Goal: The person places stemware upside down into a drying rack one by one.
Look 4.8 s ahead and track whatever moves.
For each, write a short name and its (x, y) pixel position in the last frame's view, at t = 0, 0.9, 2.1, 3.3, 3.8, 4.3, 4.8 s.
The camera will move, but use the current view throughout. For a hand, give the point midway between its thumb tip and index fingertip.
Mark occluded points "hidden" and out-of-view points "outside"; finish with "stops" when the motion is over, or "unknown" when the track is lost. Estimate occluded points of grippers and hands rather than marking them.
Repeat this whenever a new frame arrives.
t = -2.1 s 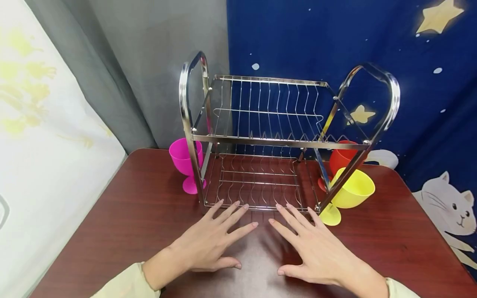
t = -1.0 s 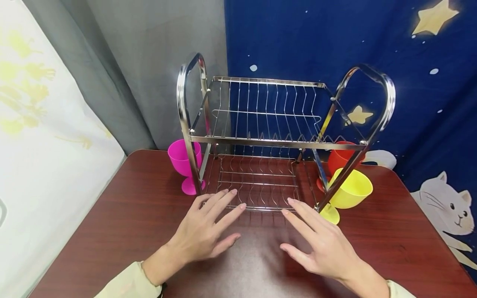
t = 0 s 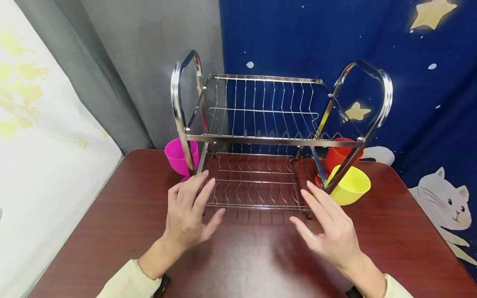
left hand: (213, 195) (191, 183) (189, 168) stops
right hand: (294, 206) (316, 195) (351, 183) (349, 183) (353, 182) (353, 183) (347, 184)

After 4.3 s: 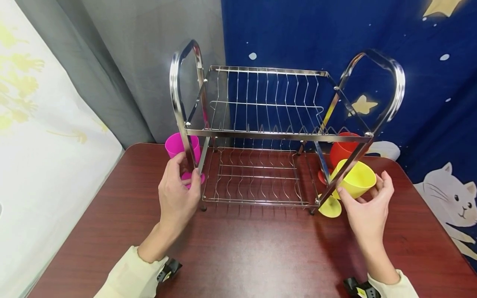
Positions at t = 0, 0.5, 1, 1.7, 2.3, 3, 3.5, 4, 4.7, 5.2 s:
yellow plastic goblet: (352, 184) (351, 184) (354, 185) (357, 186) (361, 188) (364, 192) (365, 195) (359, 200) (343, 201) (333, 201)
right hand: (358, 179) (351, 180) (353, 181) (359, 182) (363, 184) (367, 189) (367, 195) (359, 199) (343, 200) (332, 200)

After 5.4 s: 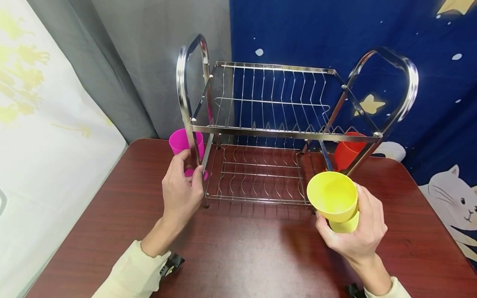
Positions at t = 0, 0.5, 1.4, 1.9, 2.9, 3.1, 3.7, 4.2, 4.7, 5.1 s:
yellow plastic goblet: (335, 201) (324, 200) (313, 198) (312, 197) (301, 199) (298, 199) (293, 199) (293, 200) stops
left hand: (193, 159) (192, 160) (192, 159) (192, 159) (198, 167) (203, 169) (211, 172) (230, 182) (244, 191) (250, 194)
right hand: (334, 200) (322, 199) (309, 199) (307, 200) (294, 199) (291, 200) (283, 201) (281, 202) (279, 203) (275, 205)

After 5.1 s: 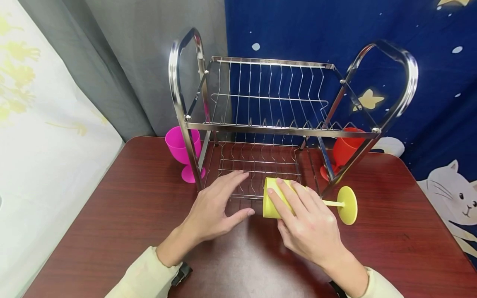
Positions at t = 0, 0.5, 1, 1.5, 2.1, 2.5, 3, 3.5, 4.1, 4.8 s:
yellow plastic goblet: (288, 199) (282, 201) (279, 203) (275, 202) (273, 201) (273, 199) (273, 194) (270, 189) (270, 185) (272, 184)
left hand: (247, 192) (252, 200) (256, 203) (255, 202) (255, 200) (253, 197) (251, 194) (246, 190) stops
right hand: (272, 203) (266, 206) (262, 207) (260, 207) (259, 208) (257, 209) (261, 207) (267, 200) (273, 198) (279, 190)

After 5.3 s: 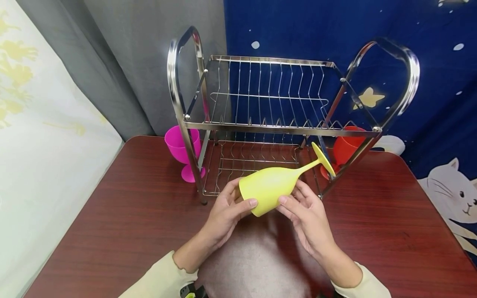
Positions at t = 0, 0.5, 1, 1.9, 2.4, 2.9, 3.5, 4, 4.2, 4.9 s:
yellow plastic goblet: (274, 187) (276, 187) (279, 187) (286, 179) (286, 179) (285, 176) (286, 172) (287, 169) (289, 168) (293, 165)
left hand: (249, 190) (251, 191) (248, 187) (240, 185) (224, 178) (212, 173) (192, 161) (187, 155) (186, 153) (186, 151)
right hand: (279, 187) (279, 185) (282, 185) (287, 186) (285, 189) (286, 185) (288, 180) (289, 177) (291, 175) (294, 170)

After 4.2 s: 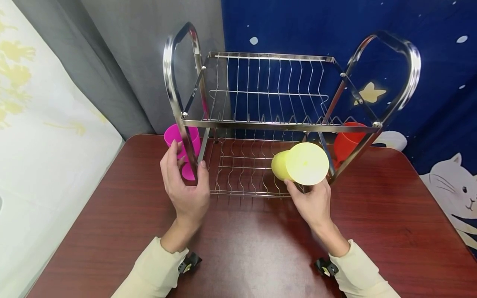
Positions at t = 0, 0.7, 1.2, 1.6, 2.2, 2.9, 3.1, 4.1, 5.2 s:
yellow plastic goblet: (288, 166) (293, 162) (294, 160) (294, 158) stops
right hand: (291, 173) (294, 167) (293, 163) (291, 160) (289, 157) (291, 154) (292, 154) (294, 154) (292, 163)

